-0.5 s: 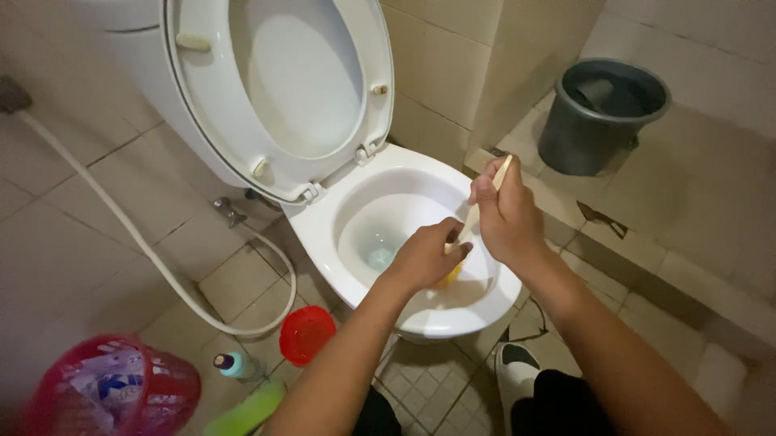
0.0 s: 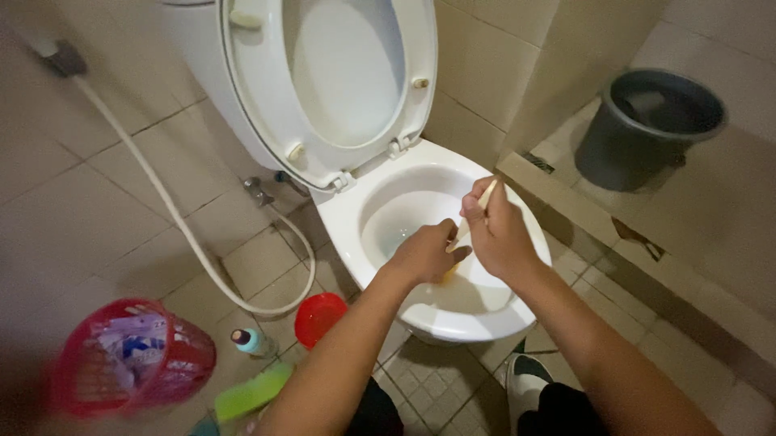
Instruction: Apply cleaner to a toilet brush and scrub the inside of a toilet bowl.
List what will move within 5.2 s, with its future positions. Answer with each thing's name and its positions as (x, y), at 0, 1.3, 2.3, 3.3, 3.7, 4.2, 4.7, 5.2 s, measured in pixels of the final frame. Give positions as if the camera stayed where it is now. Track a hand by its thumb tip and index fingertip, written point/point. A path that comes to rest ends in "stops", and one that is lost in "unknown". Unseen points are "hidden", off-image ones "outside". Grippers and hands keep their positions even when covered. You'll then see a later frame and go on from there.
toilet brush with cream handle and yellow-red head: (464, 231) (418, 219) (426, 204) (430, 227) (438, 221) (455, 232) (378, 189) (233, 275)
left hand: (468, 253)/(451, 238) (413, 237)/(407, 232) (417, 218)/(413, 208) (420, 224)/(418, 218) (425, 230)/(423, 220) (455, 242)/(451, 219) (385, 203)/(375, 180) (244, 286)/(239, 267)
right hand: (467, 199)/(472, 198) (431, 186)/(433, 192) (436, 207)/(425, 202) (438, 214)/(432, 211) (442, 197)/(451, 186) (465, 214)/(465, 197) (370, 159)/(370, 133) (224, 271)/(218, 260)

